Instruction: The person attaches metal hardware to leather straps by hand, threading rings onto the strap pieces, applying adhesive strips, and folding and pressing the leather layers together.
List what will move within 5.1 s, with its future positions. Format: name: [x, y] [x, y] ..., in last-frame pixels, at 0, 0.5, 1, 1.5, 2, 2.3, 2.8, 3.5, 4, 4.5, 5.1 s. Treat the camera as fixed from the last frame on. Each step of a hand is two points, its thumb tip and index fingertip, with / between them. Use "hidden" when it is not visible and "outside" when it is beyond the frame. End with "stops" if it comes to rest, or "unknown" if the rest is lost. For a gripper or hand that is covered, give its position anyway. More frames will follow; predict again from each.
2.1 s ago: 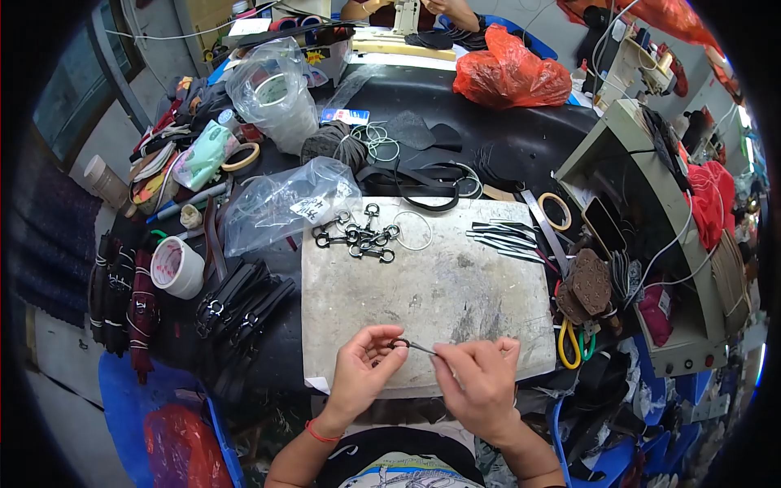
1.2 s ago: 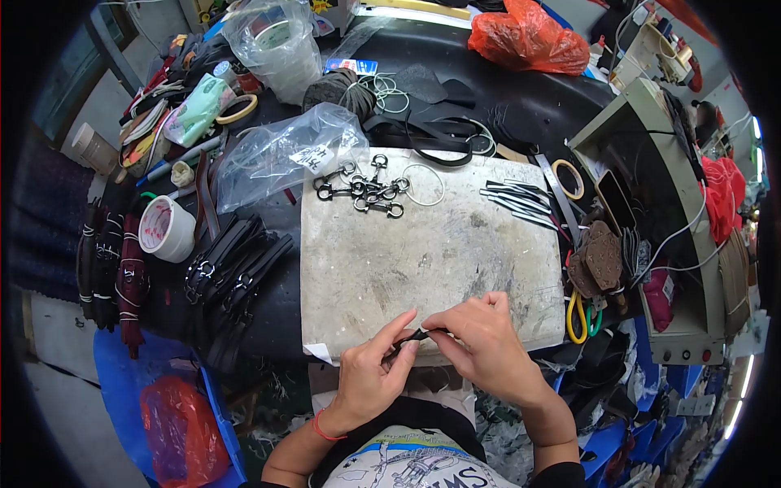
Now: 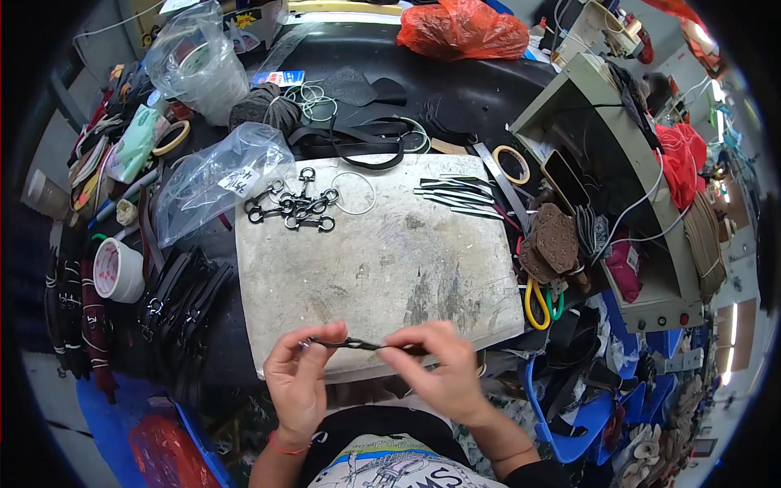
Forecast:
metal double-ring buckle: [330, 343] [315, 360] hidden hidden hidden [322, 347] [337, 356] [331, 382] hidden hidden hidden
thin black leather strip: [400, 349] [325, 411] [339, 389] [354, 365] [369, 341] hidden hidden hidden hidden hidden hidden
thin black leather strip: hidden hidden [368, 342] [375, 340] [381, 338] [385, 337] [346, 342] [357, 360] [370, 334] [562, 292] [445, 299]
left hand: [320, 346]/[322, 328] [310, 358]/[317, 346] [363, 350]/[370, 346] [350, 354]/[353, 360] [337, 342]/[346, 344] [329, 360]/[316, 322] [346, 355]/[335, 329] [353, 375]/[337, 331] [349, 368]/[319, 317] [361, 156]/[369, 150] [342, 359]/[351, 338]
right hand: [382, 361]/[386, 348] [465, 216]/[466, 209] [384, 349]/[375, 338] [376, 356]/[379, 351] [471, 392]/[489, 369] [404, 349]/[395, 328] [357, 357]/[351, 344] [374, 359]/[365, 349] [384, 356]/[388, 318] [551, 322]/[547, 289] [467, 315]/[464, 311]

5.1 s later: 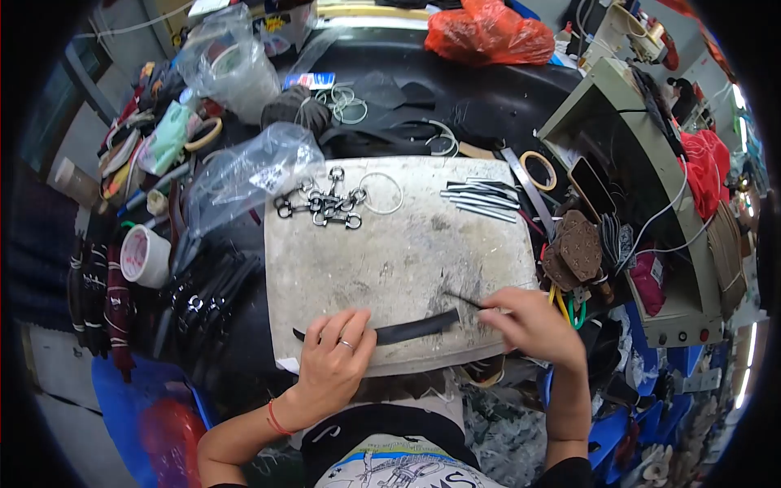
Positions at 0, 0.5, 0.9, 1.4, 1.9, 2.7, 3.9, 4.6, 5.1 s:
thin black leather strip: hidden hidden hidden hidden hidden [409, 327] [404, 320] [400, 319] [422, 312]
thin black leather strip: [465, 300] [408, 308] [320, 338] [306, 340] [310, 339] [319, 339] [300, 342] [314, 341] [315, 340]
wide black leather strap: [388, 333] [347, 339] [339, 342] [327, 340] [345, 336] [374, 338] [379, 327] [358, 336] [371, 330]
left hand: [360, 353]/[370, 333] [333, 386]/[321, 339] [322, 381]/[304, 350] [310, 381]/[294, 354] [322, 385]/[306, 353] [336, 384]/[326, 345] [372, 341]/[374, 318] [400, 374]/[397, 340] [416, 368]/[411, 327]
right hand: [486, 317]/[483, 313] [422, 320]/[421, 320] [337, 341]/[346, 348] [313, 340]/[327, 349] [327, 338]/[363, 336] [424, 321]/[432, 322] [418, 319]/[428, 315] [412, 321]/[419, 309] [442, 306]/[448, 289]

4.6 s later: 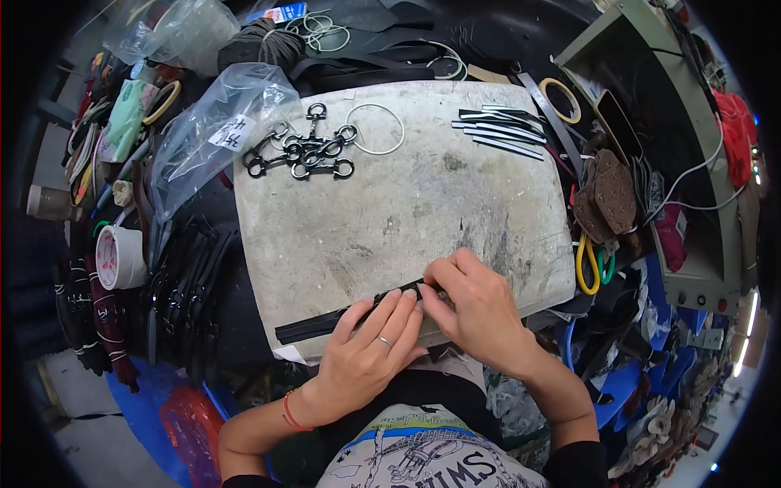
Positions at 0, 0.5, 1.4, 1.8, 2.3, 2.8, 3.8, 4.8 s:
thin black leather strip: [412, 289] [440, 278] hidden hidden hidden hidden hidden hidden
wide black leather strap: [364, 315] [379, 305] [334, 334] hidden hidden hidden hidden hidden
left hand: [417, 354]/[411, 316] [436, 344]/[427, 298] [403, 347]/[423, 320] [168, 287]/[153, 267] [254, 315]/[235, 283] [376, 310]/[382, 304] [394, 340]/[400, 342] [396, 307]/[403, 308]
right hand: [428, 291]/[436, 276] [465, 269]/[469, 246] [505, 152]/[502, 142] [492, 153]/[492, 145] [493, 167]/[495, 157] [412, 342]/[414, 324] [442, 323]/[433, 316] [422, 338]/[421, 305]

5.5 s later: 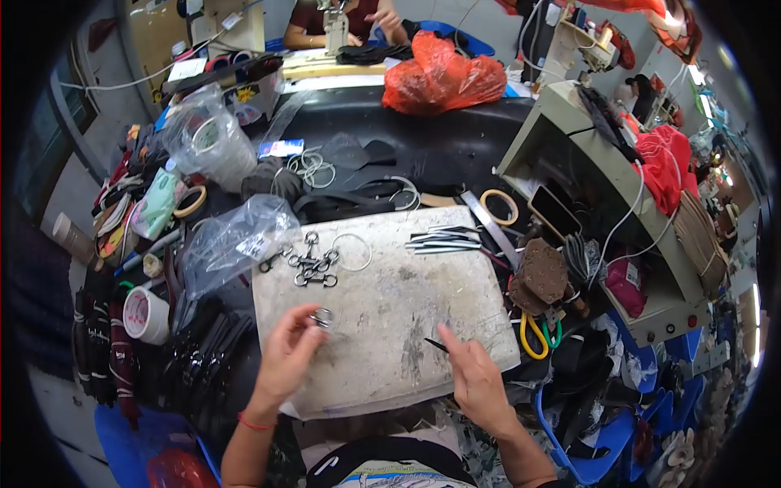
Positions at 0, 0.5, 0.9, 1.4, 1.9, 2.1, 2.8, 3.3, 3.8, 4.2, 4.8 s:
thin black leather strip: [437, 345] [393, 369] [373, 365] [378, 381] [380, 386] [379, 385] [388, 375] [321, 432] [333, 414] [342, 399] [359, 371]
metal double-ring buckle: [320, 318] [377, 366] [360, 374] [358, 393] [359, 400] [356, 399] [336, 374] [311, 390] hidden hidden hidden
left hand: [319, 330]/[319, 308] [379, 376]/[380, 356] [371, 373]/[367, 355] [376, 391]/[369, 366] [376, 397]/[370, 368] [374, 397]/[366, 367] [311, 361]/[314, 358] [309, 386]/[313, 382] [357, 381]/[364, 375] [360, 392]/[359, 394] [317, 379]/[322, 380]
right hand: [455, 365]/[443, 329] [407, 379]/[406, 369] [383, 375]/[384, 373] [392, 381]/[387, 373] [392, 383]/[385, 376] [395, 383]/[388, 375] [392, 383]/[394, 375] [424, 258]/[424, 251] [377, 380]/[367, 371] [372, 394]/[362, 384] [434, 435]/[419, 410]

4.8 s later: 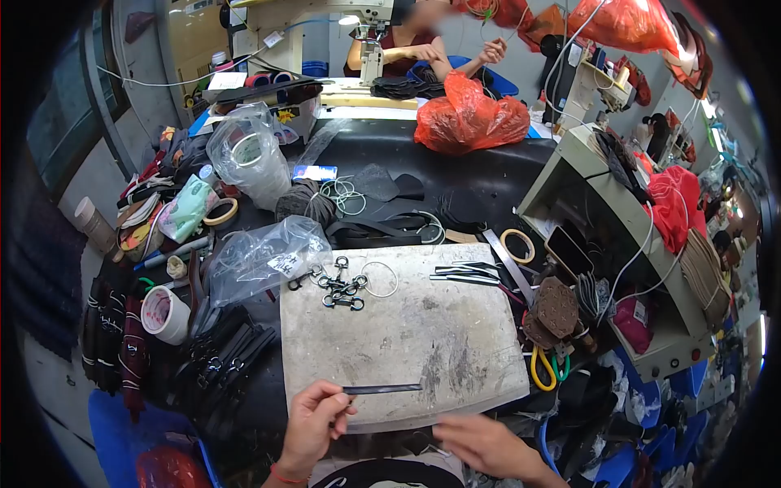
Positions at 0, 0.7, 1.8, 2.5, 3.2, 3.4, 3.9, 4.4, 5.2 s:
metal double-ring buckle: hidden [372, 400] [386, 402] [376, 412] [365, 435] [364, 437] hidden hidden hidden
thin black leather strip: hidden [443, 363] hidden [404, 400] [389, 420] [388, 422] [396, 384] [518, 354] [439, 360]
left hand: [341, 394]/[346, 395] [379, 409]/[375, 385] [393, 414]/[390, 394] [385, 416]/[384, 391] [384, 431]/[379, 396] [384, 431]/[379, 396] [373, 417]/[361, 383] [361, 217]/[367, 206] [358, 400]/[358, 386]
right hand: [445, 454]/[434, 429] [460, 368]/[458, 339] [488, 356]/[488, 346] [402, 404]/[405, 390] [405, 420]/[394, 410] [406, 419]/[394, 411] [409, 395]/[406, 375] [512, 369]/[500, 364] [457, 373]/[456, 378]

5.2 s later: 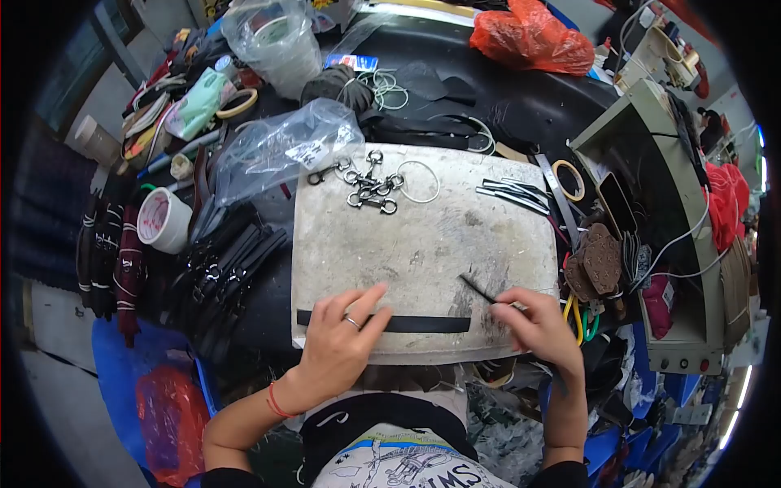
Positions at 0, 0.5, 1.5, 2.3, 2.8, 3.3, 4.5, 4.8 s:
thin black leather strip: hidden hidden hidden hidden hidden [422, 322] [444, 322] [449, 324]
metal double-ring buckle: hidden hidden hidden hidden [365, 324] [386, 324] [381, 325] hidden
thin black leather strip: [478, 290] [415, 300] [320, 322] [319, 322] [335, 322] [330, 323] [333, 323] [324, 324]
wide black leather strap: [390, 323] [361, 324] [343, 326] [344, 324] [358, 326] [380, 325] [388, 325] [395, 327]
left hand: [377, 328]/[379, 310] [323, 364]/[312, 327] [313, 363]/[301, 336] [316, 363]/[305, 329] [336, 366]/[322, 324] [343, 366]/[340, 328] [446, 369]/[449, 329] [401, 342]/[420, 321]
right hand: [497, 310]/[492, 316] [436, 311]/[435, 323] [331, 322]/[349, 338] [332, 323]/[349, 336] [365, 331]/[383, 338] [447, 322]/[449, 319] [465, 324]/[476, 312] [515, 221]/[513, 212]

